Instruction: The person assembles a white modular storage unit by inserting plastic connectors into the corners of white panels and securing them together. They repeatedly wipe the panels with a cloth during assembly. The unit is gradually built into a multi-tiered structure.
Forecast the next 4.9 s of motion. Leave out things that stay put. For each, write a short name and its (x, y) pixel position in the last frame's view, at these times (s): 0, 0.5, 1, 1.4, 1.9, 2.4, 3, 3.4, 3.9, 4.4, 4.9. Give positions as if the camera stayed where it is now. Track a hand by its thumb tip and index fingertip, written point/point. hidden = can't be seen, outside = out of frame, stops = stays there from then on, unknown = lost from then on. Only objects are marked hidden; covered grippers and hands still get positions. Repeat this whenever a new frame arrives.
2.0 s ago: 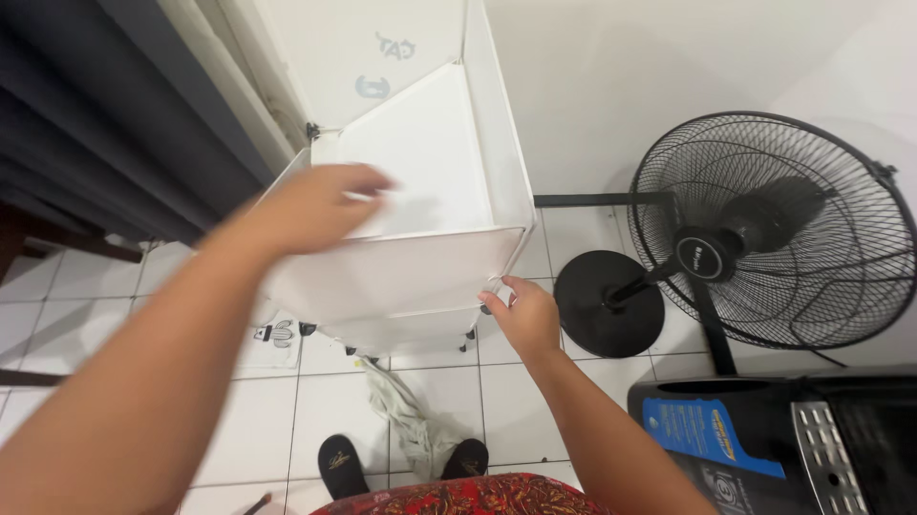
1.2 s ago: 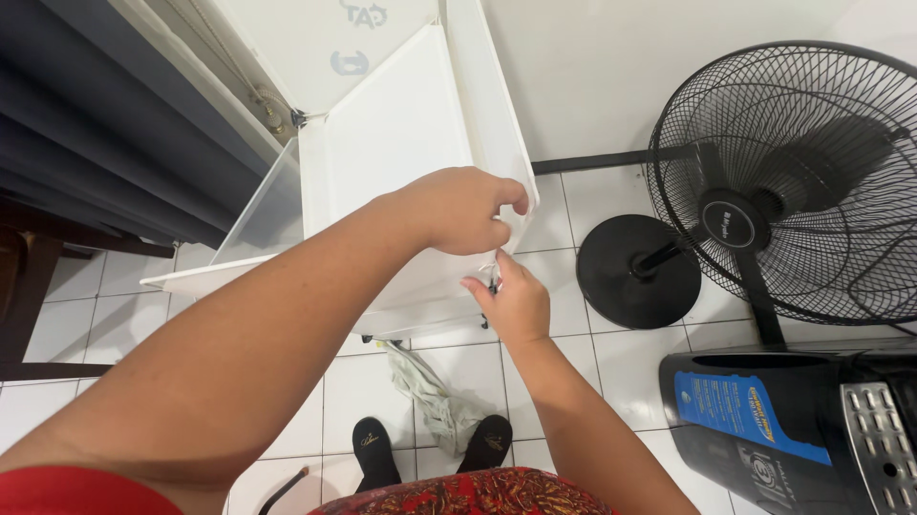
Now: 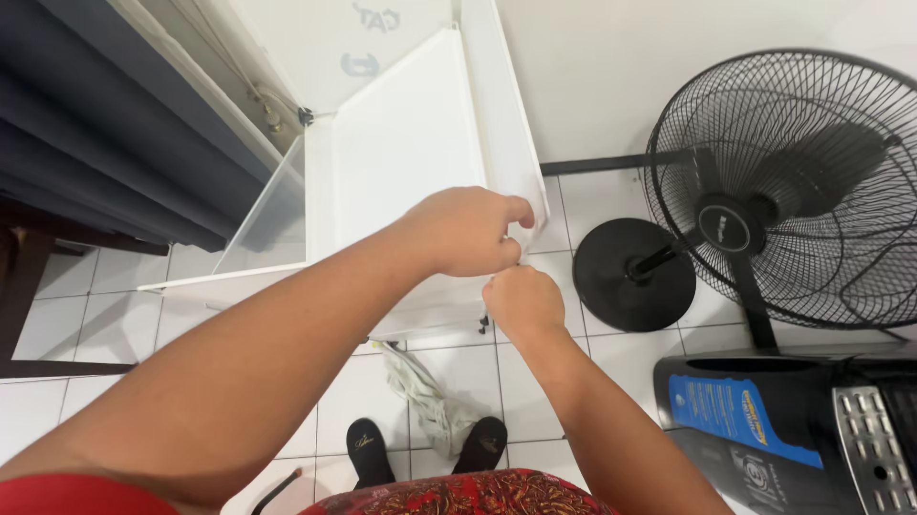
white modular storage unit: (394, 179) (394, 179) (394, 179) (394, 179) (394, 179) (394, 179) (348, 203) (400, 167) (413, 95) (371, 63) (425, 38)
small white plastic clips: (504, 282) (510, 291) (511, 291) (521, 299) (579, 315) (523, 179) (567, 105) (588, 57) (607, 14) outside outside
left hand: (503, 251)/(523, 226) (523, 257)/(537, 236) (481, 250)/(504, 247) (488, 256)/(492, 252) (389, 209)/(413, 194) (286, 228)/(307, 221) (256, 220)/(308, 202) (478, 162)/(497, 142) (570, 38)/outside outside (464, 17)/outside
right hand: (506, 289)/(511, 293) (499, 286)/(509, 282) (490, 291)/(507, 288) (504, 295)/(515, 300) (579, 305)/(571, 304) (509, 123)/(502, 157) (521, 111)/(566, 106) (568, 97)/(601, 105) (596, 41)/(593, 36) outside (502, 10)/(497, 10)

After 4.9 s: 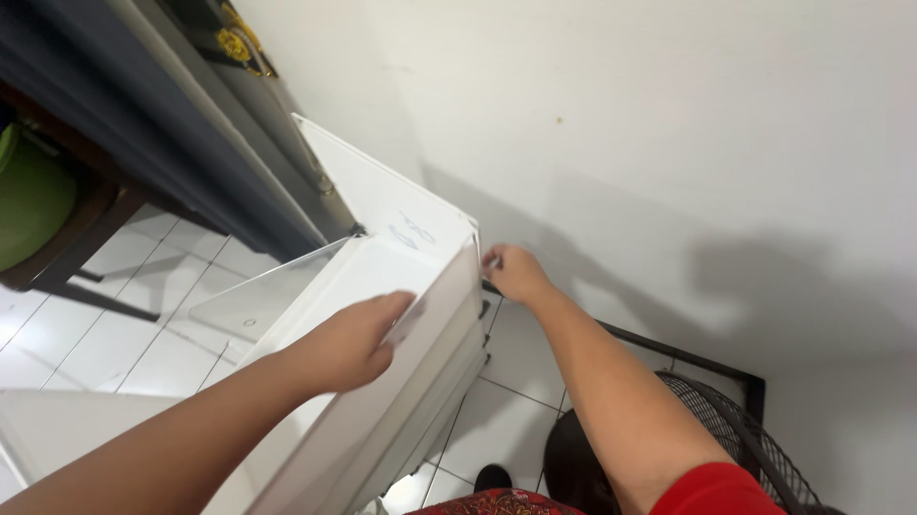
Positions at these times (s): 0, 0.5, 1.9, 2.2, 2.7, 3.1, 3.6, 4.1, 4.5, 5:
white modular storage unit: (358, 336) (309, 339) (300, 330) stops
small white plastic clips: (478, 290) (451, 306) (453, 313) (455, 322) (466, 325) (467, 327) (470, 345) (498, 333) (335, 363) (6, 405)
left hand: (383, 344)/(412, 305) (339, 388)/(364, 363) (382, 325)/(412, 289) (404, 328)/(426, 294) (386, 292)/(418, 267) (449, 300)/(424, 252) (459, 274)/(434, 238) (421, 306)/(436, 261) (222, 406)/(252, 359) outside/(19, 358)
right hand: (483, 271)/(483, 266) (447, 322)/(437, 308) (442, 322)/(442, 303) (440, 327)/(456, 318) (447, 324)/(461, 321) (453, 326)/(462, 323) (464, 347)/(468, 352) (493, 308)/(478, 301) (331, 336)/(323, 321) outside

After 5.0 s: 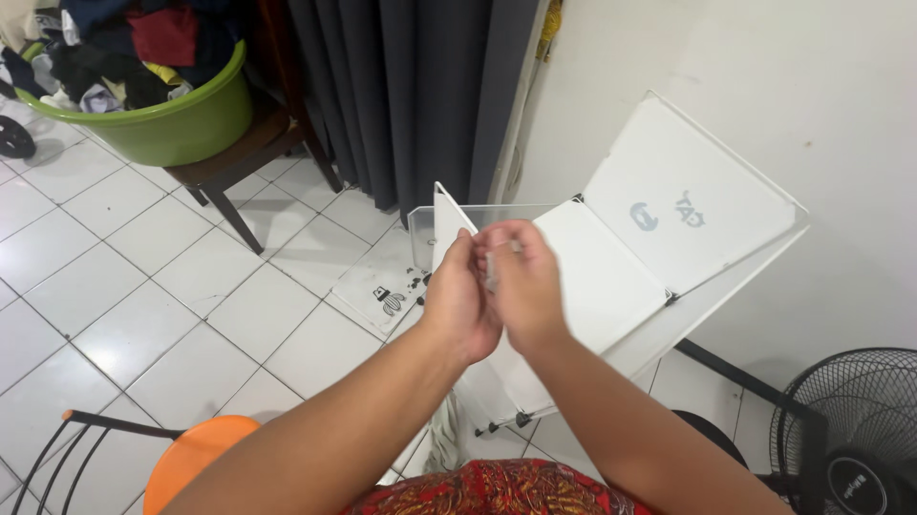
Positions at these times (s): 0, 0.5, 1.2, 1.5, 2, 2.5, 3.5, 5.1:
white modular storage unit: (587, 279) (587, 279) (647, 341) (643, 361) (649, 370) (660, 324) (619, 461) (619, 461)
loose white panel: (580, 286) (580, 286) (580, 286) (580, 286) (580, 286) (580, 286) (659, 334) hidden
small white plastic clips: (493, 265) (430, 251) (517, 209) hidden hidden hidden hidden hidden
left hand: (462, 230)/(498, 231) (427, 226)/(442, 230) (535, 199)/(536, 211) (612, 180)/(613, 168) (632, 164)/(627, 158) (580, 176)/(564, 176) (550, 327)/(553, 330) (440, 235)/(460, 224)
right hand: (497, 237)/(485, 235) (473, 307)/(495, 251) (645, 451)/(638, 420) outside (693, 501)/(710, 509) (891, 455)/outside (633, 438)/(619, 452) unknown

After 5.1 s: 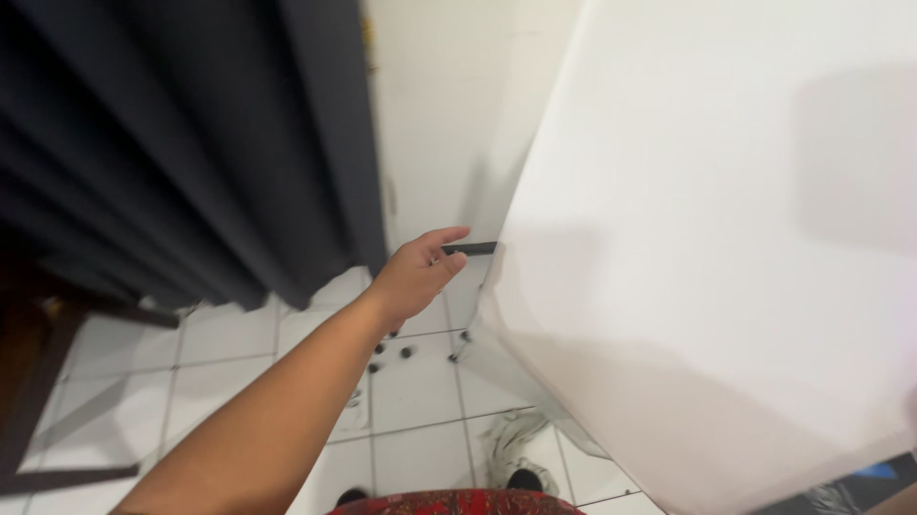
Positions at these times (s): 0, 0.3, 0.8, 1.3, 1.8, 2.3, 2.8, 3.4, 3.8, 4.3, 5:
loose white panel: hidden (435, 263) (276, 345) (253, 346) (285, 338) stops
small white plastic clips: hidden hidden hidden hidden hidden (371, 376) (388, 369) stops
round black connector: (405, 352) (405, 352) (405, 352) (405, 352) (405, 352) (405, 352) (400, 357) (391, 326) stops
round black connector: (372, 368) (372, 368) (372, 368) (372, 368) (372, 368) (372, 368) (362, 386) (378, 326) stops
left hand: (465, 260)/(467, 235) (297, 292)/(314, 292) (212, 372)/(222, 381) (197, 385)/(201, 391) (311, 361)/(312, 364) (369, 369)/(371, 366) (351, 379)/(344, 375) (349, 360)/(348, 352) (329, 344)/(334, 334) (351, 267)/(364, 254) (476, 240)/(477, 225)

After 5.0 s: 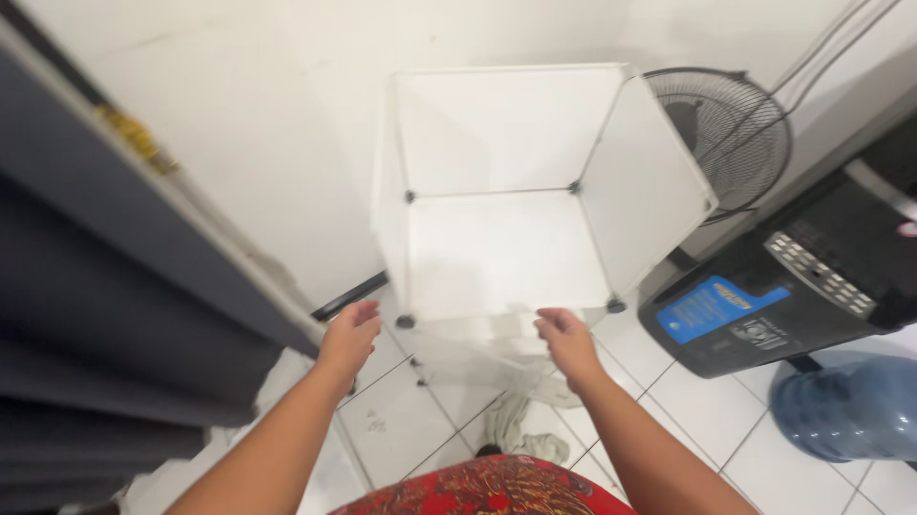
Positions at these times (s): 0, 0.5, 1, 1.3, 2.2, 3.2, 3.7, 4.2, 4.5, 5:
white modular storage unit: (516, 229) (501, 222) (502, 215) (511, 211) (462, 195) stops
left hand: (375, 321)/(370, 305) (380, 168)/(355, 135) (374, 181)/(363, 136) (468, 165)/(460, 126) (690, 220)/(686, 197) (690, 197)/(685, 168) (699, 221)/(706, 203) (696, 201)/(699, 188) (689, 234)/(666, 215) (676, 231)/(655, 226)
right hand: (539, 324)/(538, 316) (686, 196)/(692, 199) (734, 198)/(732, 205) (703, 208)/(702, 216) (603, 309)/(610, 315) stops

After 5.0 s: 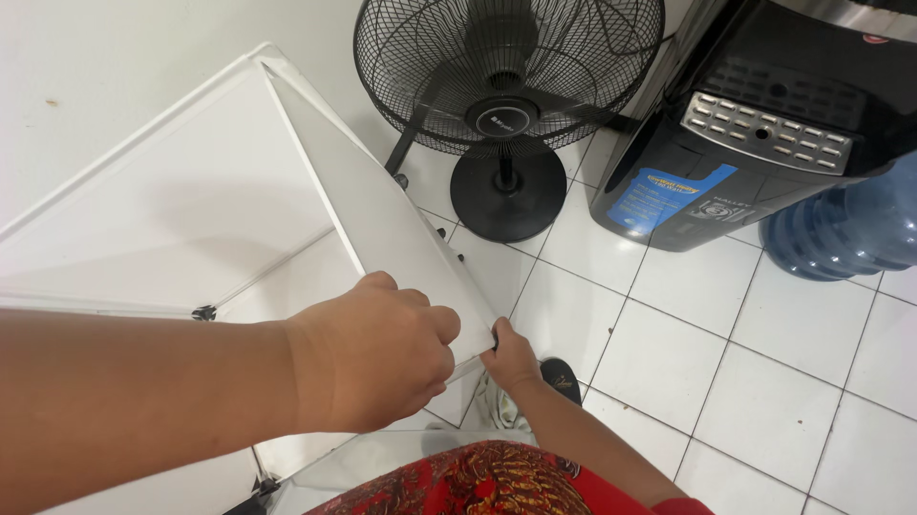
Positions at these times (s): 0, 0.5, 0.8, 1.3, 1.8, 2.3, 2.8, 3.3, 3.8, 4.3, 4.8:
pale green cloth: (502, 405) (502, 405) (502, 405) (502, 405) (502, 405) (502, 405) (523, 444) (533, 420) (586, 470) outside (478, 433)
left hand: (429, 399)/(404, 386) (437, 388)/(416, 377) (460, 356)/(452, 341) (403, 337)/(400, 320) (505, 449)/(515, 442) (544, 391)/(547, 377) (550, 380)/(551, 363) (531, 414)/(532, 397) (547, 493)/(552, 422) outside/(559, 491) (387, 423)/(397, 386)
right hand: (480, 343)/(495, 336) (481, 342)/(495, 333) (481, 355)/(501, 322) (560, 422)/(567, 418) (570, 449)/(578, 444) (544, 444)/(544, 432) (531, 457)/(526, 440) (557, 432)/(554, 431) (640, 485)/(635, 474) outside/(540, 450) (549, 385)/(513, 378)

